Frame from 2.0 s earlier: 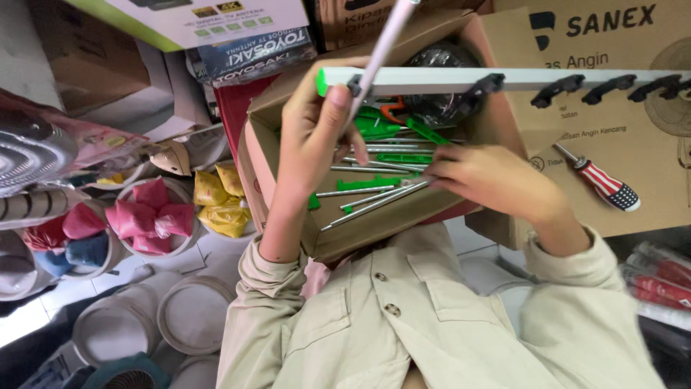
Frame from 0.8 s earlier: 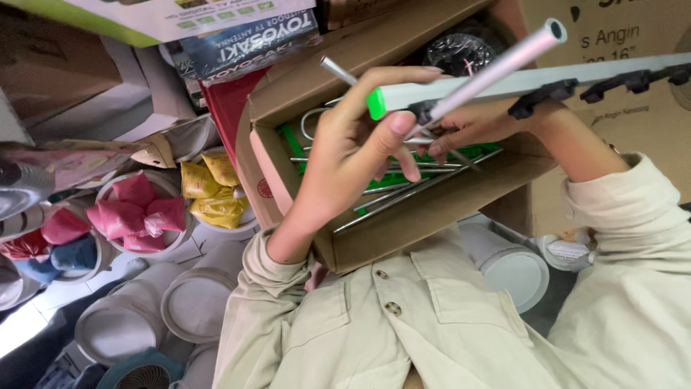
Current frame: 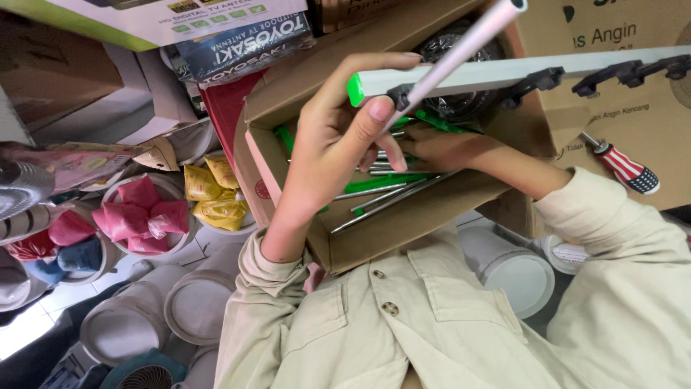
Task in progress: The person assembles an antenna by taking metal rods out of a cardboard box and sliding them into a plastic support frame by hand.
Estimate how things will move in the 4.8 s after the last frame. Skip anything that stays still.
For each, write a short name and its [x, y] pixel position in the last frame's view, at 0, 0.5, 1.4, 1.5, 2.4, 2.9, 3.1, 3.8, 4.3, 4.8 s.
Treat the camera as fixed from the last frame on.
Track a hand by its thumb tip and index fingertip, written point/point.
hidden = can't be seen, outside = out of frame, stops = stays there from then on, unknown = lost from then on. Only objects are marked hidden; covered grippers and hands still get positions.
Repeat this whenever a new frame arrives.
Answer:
white antenna boom with black clips and green cap: [529, 68] [526, 79] [500, 84] [496, 83] [535, 79] [538, 81] [537, 79] [533, 79] [547, 73] [583, 63]
bunch of silver metal rods: [394, 170] [391, 179] [392, 183] [391, 181] [432, 167] [424, 156] [426, 148] [426, 145] [398, 147] [405, 150]
left hand: [388, 100]/[403, 69] [402, 115]/[417, 78] [404, 120]/[415, 85] [403, 121]/[415, 86] [397, 113]/[411, 84] [395, 112]/[410, 80] [393, 110]/[407, 80] [386, 109]/[401, 80] [381, 105]/[401, 69] [355, 69]/[376, 47]
right hand: [394, 146]/[379, 143] [387, 125]/[372, 117] [400, 193]/[393, 189] [401, 192]/[395, 189] [436, 184]/[425, 183] [430, 172]/[417, 158] [422, 162]/[421, 147] [421, 156]/[408, 142] [408, 140]/[402, 122] [408, 157]/[402, 134]

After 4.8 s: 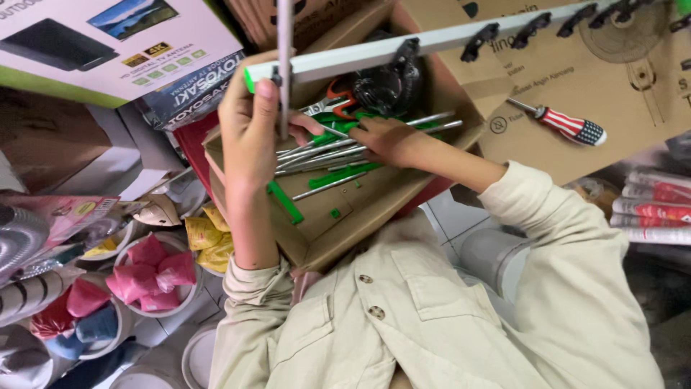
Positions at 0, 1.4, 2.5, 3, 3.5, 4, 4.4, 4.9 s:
white antenna boom with black clips and green cap: [453, 37] [380, 41] [445, 26] [414, 29] [416, 32] [417, 38] [418, 38] [407, 39]
bunch of silver metal rods: [351, 148] [357, 155] [345, 187] [364, 117] [358, 116] [347, 141] [315, 129] [323, 138]
left hand: [260, 79]/[283, 60] [289, 79]/[314, 50] [273, 77]/[299, 52] [257, 53]/[283, 32] [264, 56]/[283, 41] [282, 64]/[297, 45] stops
right hand: [367, 157]/[356, 137] [341, 159]/[335, 149] [366, 178]/[341, 168] [384, 162]/[383, 159] [366, 140]/[360, 143] [375, 155]/[371, 155] [327, 147]/[297, 121] [312, 142]/[293, 116]

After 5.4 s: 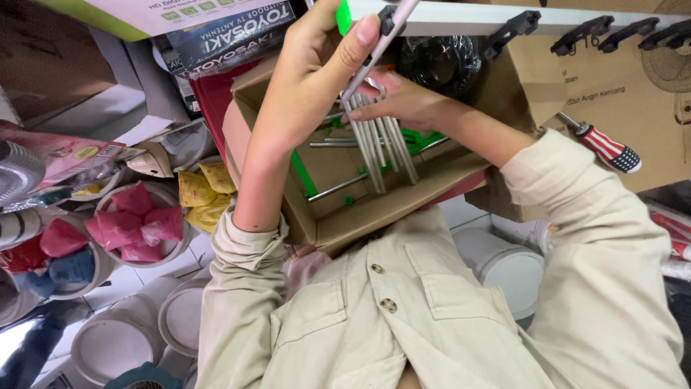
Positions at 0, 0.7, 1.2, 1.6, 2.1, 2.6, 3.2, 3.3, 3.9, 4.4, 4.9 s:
white antenna boom with black clips and green cap: [518, 22] [516, 26] [505, 30] [506, 31] [510, 29] [511, 28] [505, 31] [503, 30] [513, 27] [535, 30] [534, 30]
bunch of silver metal rods: [369, 121] [368, 117] [372, 131] [370, 132] [376, 131] [378, 132] [380, 134] [379, 134] [383, 125] [400, 105] [397, 113]
left hand: [367, 31]/[378, 16] [369, 37]/[389, 15] [369, 41]/[387, 16] [368, 41]/[388, 19] [369, 41]/[388, 20] [370, 43]/[389, 19] [368, 47]/[386, 21] stops
right hand: [355, 118]/[341, 75] [357, 135]/[345, 123] [374, 169]/[361, 160] [380, 181]/[359, 176] [378, 166]/[369, 160] [378, 157]/[367, 141] [377, 154]/[366, 147] [377, 155]/[364, 151] [378, 166]/[368, 155] [383, 130]/[374, 108] [383, 138]/[374, 117]

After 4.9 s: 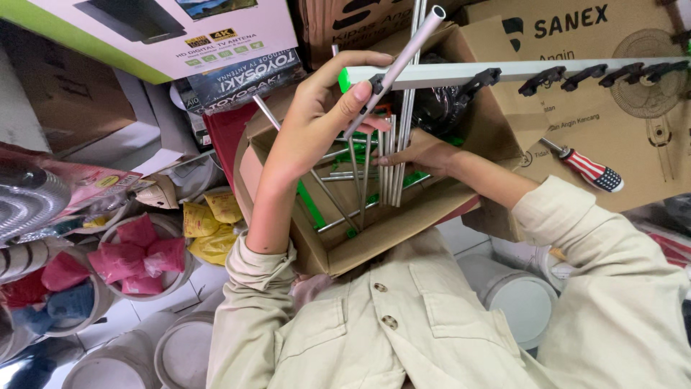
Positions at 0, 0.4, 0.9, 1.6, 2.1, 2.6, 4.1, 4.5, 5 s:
white antenna boom with black clips and green cap: [507, 72] [504, 70] [499, 73] [488, 73] [489, 74] [486, 75] [482, 78] [486, 78] [511, 78]
bunch of silver metal rods: [395, 140] [395, 140] [392, 150] [388, 157] [390, 156] [390, 162] [389, 153] stops
short silver metal rod: hidden hidden hidden hidden hidden hidden hidden [407, 193] [452, 147]
left hand: [367, 86]/[386, 62] [369, 88]/[384, 63] [368, 87]/[383, 62] [374, 87]/[386, 67] [373, 89]/[385, 69] [372, 94]/[384, 74] [370, 100]/[386, 76] [362, 100]/[379, 74] [357, 104]/[371, 81]
right hand: [383, 163]/[374, 144] [383, 163]/[376, 142] [384, 180]/[378, 164] [393, 166]/[390, 158] [399, 159]/[405, 155] [391, 160]/[394, 152] [373, 191]/[371, 186] [404, 206]/[391, 198] [444, 158]/[438, 154]

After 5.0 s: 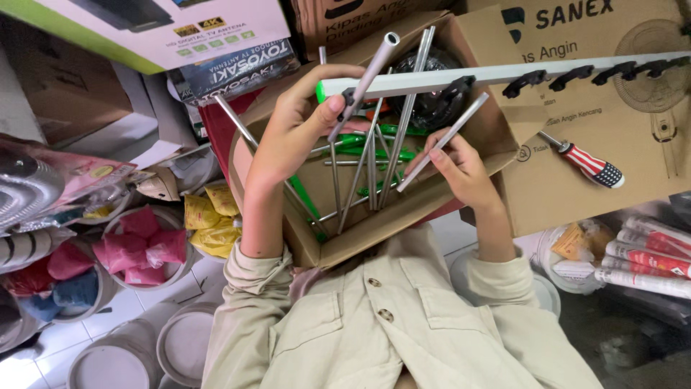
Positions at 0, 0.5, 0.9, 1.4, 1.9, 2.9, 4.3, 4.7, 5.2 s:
white antenna boom with black clips and green cap: [497, 73] [518, 80] [530, 80] [523, 78] [514, 76] [495, 67] [538, 66] [535, 69] [533, 64]
short silver metal rod: [443, 142] [453, 112] [456, 108] [460, 88] [443, 108] hidden hidden hidden hidden
long silver metal rod: [358, 168] [358, 168] [358, 168] [358, 168] [358, 168] [364, 144] [470, 71] [482, 65] [484, 59]
left hand: [342, 98]/[358, 75] [333, 112]/[345, 93] [326, 114]/[338, 89] [315, 103]/[329, 79] [315, 105]/[329, 78] [326, 84]/[346, 57] [315, 82]/[333, 60] [316, 83]/[336, 63] [319, 85]/[338, 64]
right hand: [435, 153]/[429, 148] [440, 131]/[432, 126] [442, 128]/[438, 132] [449, 111]/[435, 123] [424, 130]/[433, 121] [366, 142]/[358, 140] [449, 81]/[564, 66] [445, 84]/[502, 23] [447, 74]/[492, 47]

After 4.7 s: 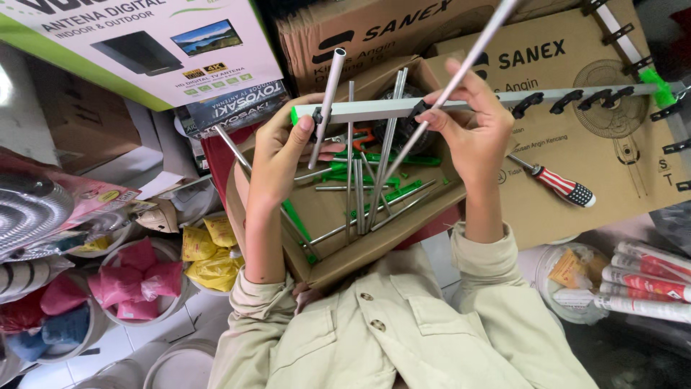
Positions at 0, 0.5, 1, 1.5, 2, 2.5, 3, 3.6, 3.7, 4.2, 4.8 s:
white antenna boom with black clips and green cap: [491, 100] [488, 96] [487, 102] [492, 90] [498, 85] [490, 88] [464, 81] [462, 79] [463, 80] [447, 69] [449, 50]
bunch of silver metal rods: [369, 173] [369, 173] [369, 173] [369, 173] [369, 173] [369, 173] [369, 173] [365, 167] [361, 167] [328, 166] [295, 185]
long silver metal rod: [443, 97] [445, 93] [454, 87] [458, 72] [466, 68] [452, 68] [418, 164] [390, 156] [380, 154] hidden hidden
left hand: [307, 114]/[324, 98] [310, 117]/[326, 99] [313, 118]/[327, 98] [379, 190]/[360, 148] [425, 94]/[433, 55] [409, 91]/[419, 67] [409, 84]/[423, 57] [414, 76]/[426, 57] [415, 81]/[426, 61] [406, 72]/[421, 54] [405, 44]/[423, 48]
right hand: [420, 114]/[461, 64] [421, 106]/[457, 83] [442, 86]/[440, 89] [449, 71]/[440, 72] [459, 57]/[450, 56] [448, 63]/[439, 68] [406, 171]/[408, 173] [367, 160]/[384, 146] [359, 156]/[381, 144] [334, 164]/[332, 176] [287, 190]/[292, 195]

